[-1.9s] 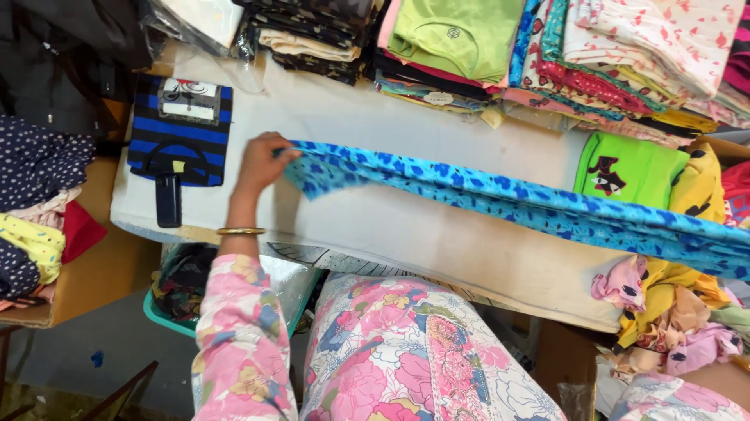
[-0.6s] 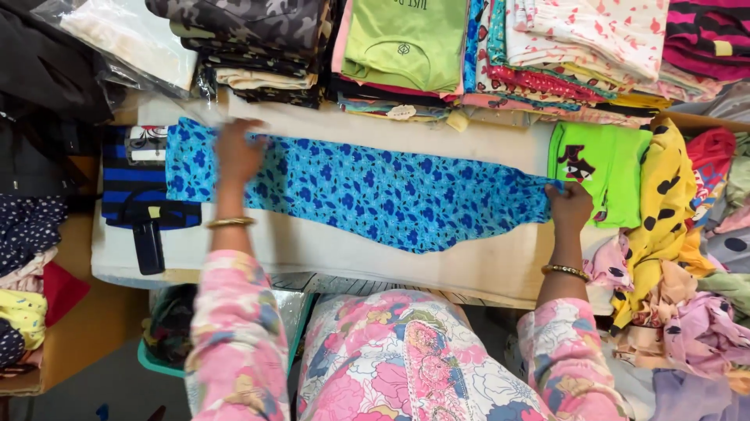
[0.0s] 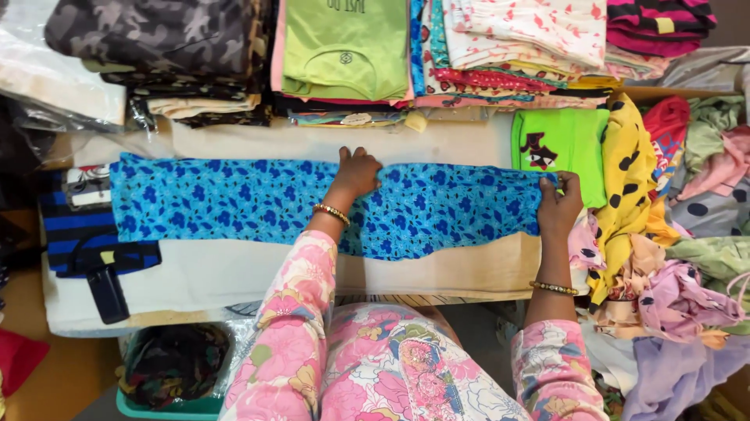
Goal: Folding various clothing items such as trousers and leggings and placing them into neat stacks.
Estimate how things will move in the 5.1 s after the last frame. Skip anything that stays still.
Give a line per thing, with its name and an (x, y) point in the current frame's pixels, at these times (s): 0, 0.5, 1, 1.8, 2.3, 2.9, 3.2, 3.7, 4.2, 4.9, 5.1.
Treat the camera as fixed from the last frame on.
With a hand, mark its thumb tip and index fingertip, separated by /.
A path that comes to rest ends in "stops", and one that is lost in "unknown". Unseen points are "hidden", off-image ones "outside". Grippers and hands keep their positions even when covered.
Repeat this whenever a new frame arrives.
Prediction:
blue floral trousers: (328, 196) (334, 202) (337, 200) (336, 195) (346, 196) (424, 196) (418, 196) (409, 196) (399, 196) stops
left hand: (376, 186)/(378, 169) (399, 234)/(407, 224) (411, 258)/(417, 234) (436, 269)/(436, 243) (435, 296)/(439, 280) (414, 290)/(421, 271) (280, 235)/(283, 230) (212, 180)/(194, 177) (203, 167)/(189, 165) (219, 194)/(201, 185) (214, 198)/(203, 184)
right hand: (545, 179)/(557, 175) (505, 199)/(540, 170) (517, 194)/(547, 171) (516, 191)/(542, 169) (523, 190)/(549, 171) (605, 190)/(634, 175) (475, 224)/(478, 212) (368, 254)/(360, 242) (376, 250)/(368, 236) (462, 252)/(467, 236) (476, 251)/(483, 238)

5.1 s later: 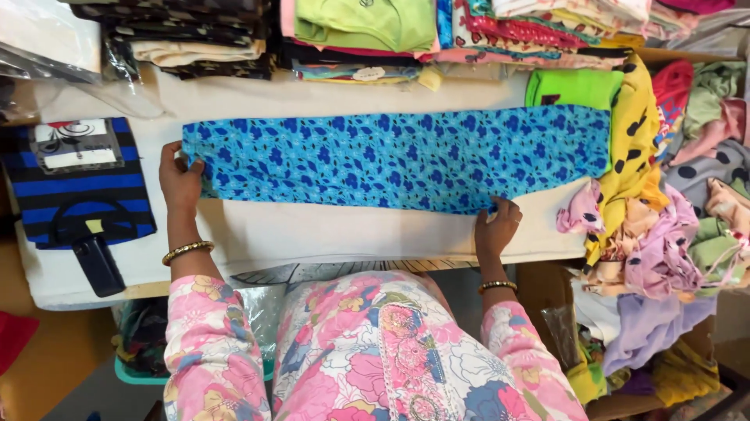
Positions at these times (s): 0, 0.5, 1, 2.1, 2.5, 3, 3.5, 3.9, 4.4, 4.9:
blue floral trousers: (398, 160) (429, 155) (434, 156) (416, 161) (464, 151) (466, 151) (462, 151) (403, 155) (377, 166) (376, 167)
left hand: (204, 162)/(191, 147) (208, 158)/(192, 166) (217, 168)/(192, 159) (212, 171)/(207, 162) (390, 167)/(368, 140) (357, 185)/(358, 174) (363, 164)/(339, 150) (293, 160)/(288, 151) (261, 199)/(242, 197) (348, 213)/(339, 217)
right hand: (484, 212)/(492, 198) (496, 206)/(495, 200) (497, 205)/(496, 199) (492, 216)/(493, 201) (444, 181)/(446, 170) (425, 168)/(441, 167) (462, 148)/(484, 135) (423, 158)/(433, 150) (399, 184)/(410, 161) (479, 182)/(497, 172)

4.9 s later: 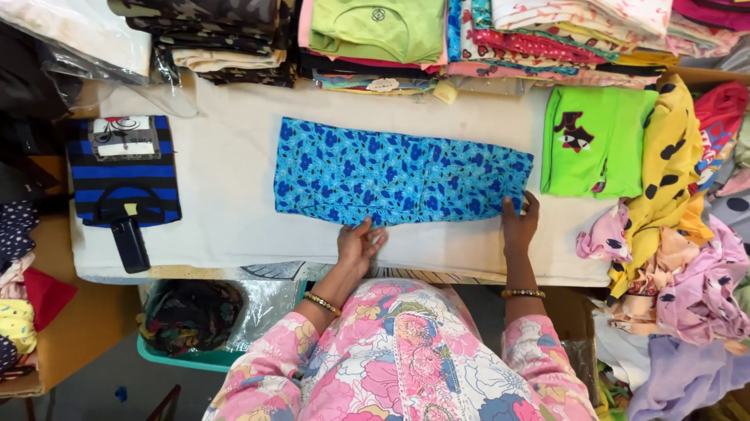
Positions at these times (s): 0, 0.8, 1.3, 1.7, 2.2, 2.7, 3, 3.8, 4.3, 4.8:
left hand: (369, 219)/(360, 222) (391, 252)/(390, 251) (374, 232)/(377, 226) (398, 217)/(394, 195) (343, 207)/(332, 195) (347, 235)/(338, 215) (350, 238)/(347, 211) (314, 131)/(300, 125) (400, 179)/(403, 151) (337, 172)/(323, 143)
right hand: (505, 199)/(525, 191) (496, 199)/(511, 182) (405, 177)/(424, 161) (429, 171)/(447, 148) (450, 188)/(458, 170) (494, 166)/(509, 152) (504, 157)/(529, 137) (493, 156)/(501, 147) (410, 180)/(417, 151) (463, 177)/(479, 152)

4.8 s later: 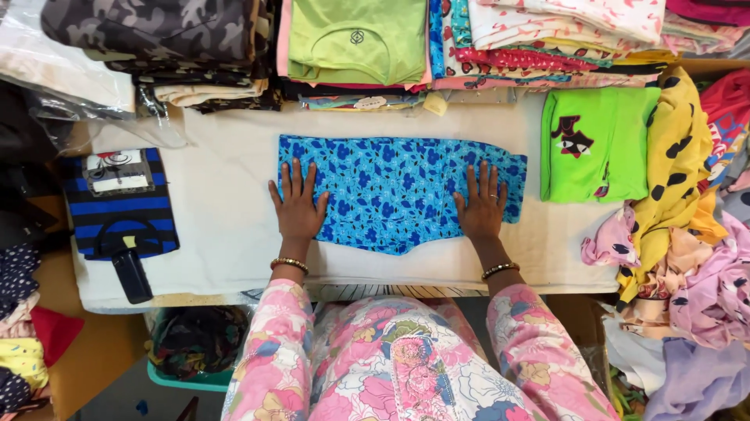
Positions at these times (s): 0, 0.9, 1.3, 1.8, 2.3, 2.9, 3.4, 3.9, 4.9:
blue floral trousers: (396, 191) (343, 186) (339, 192) (341, 190) (347, 186) (340, 178) (356, 205) (361, 207) (363, 202)
left hand: (327, 192)/(312, 164) (352, 178)/(374, 173) (307, 181)/(324, 172) (272, 170)/(274, 162) (299, 172)/(271, 156) (392, 219)/(385, 170) (383, 241)/(385, 225) (372, 219)/(376, 208) (378, 270)/(388, 243)
right hand: (455, 191)/(470, 165) (359, 222)/(379, 175) (369, 213)/(374, 180) (362, 226)/(363, 197) (383, 209)/(388, 176) (430, 223)/(439, 200) (412, 229)/(410, 213) (414, 224)/(421, 207) (432, 213)/(438, 194)

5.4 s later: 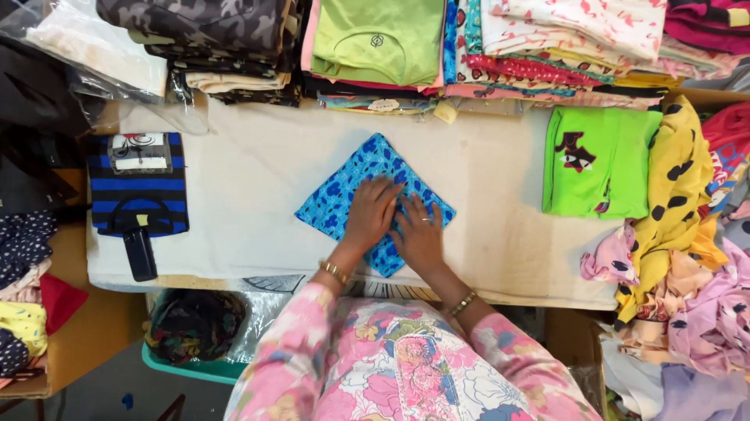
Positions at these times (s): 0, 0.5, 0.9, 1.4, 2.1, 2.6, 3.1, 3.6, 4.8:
blue floral trousers: (375, 205) (375, 205) (375, 205) (390, 202) (459, 171) (435, 190) (435, 191) (432, 190) (484, 179)
left hand: (397, 203)/(401, 186) (395, 184)/(399, 154) (395, 183)/(398, 153) (379, 147)/(365, 119) (381, 173)/(394, 164) (389, 211)/(398, 206) (381, 216)/(375, 190) (399, 189)/(395, 175) (444, 189)/(449, 149)
right hand: (397, 229)/(399, 211) (396, 229)/(402, 203) (397, 228)/(402, 202) (419, 219)/(445, 208) (498, 221)/(510, 211) (466, 228)/(463, 212) (474, 219)/(494, 195) (457, 216)/(466, 200) (522, 212)/(530, 193)

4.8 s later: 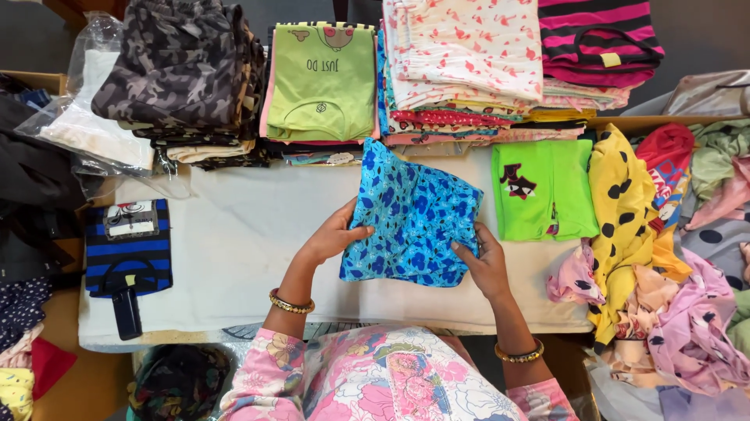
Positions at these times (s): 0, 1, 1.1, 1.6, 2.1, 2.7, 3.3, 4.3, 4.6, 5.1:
blue floral trousers: (412, 219) (475, 6) (474, 4) (466, 26) stops
neon green folded shirt with dog print: (544, 189) (544, 189) (544, 189) (544, 189) (544, 189) (544, 189) (544, 189) (535, 177) (544, 185) (724, 119)
left hand: (374, 231)/(377, 197) (423, 10)/outside (419, 17)/outside outside (476, 36)/outside (363, 133)/(350, 110) (349, 270)/(338, 243) (346, 277)/(339, 249) (359, 263)/(349, 234) (533, 55)/(541, 19)
right hand: (453, 245)/(458, 228) (542, 4)/outside (537, 13)/outside outside (469, 30)/outside (482, 163)/(496, 142) (545, 221)/(568, 231) (537, 197)/(540, 196) (543, 212)/(553, 197) (703, 174)/(736, 136)

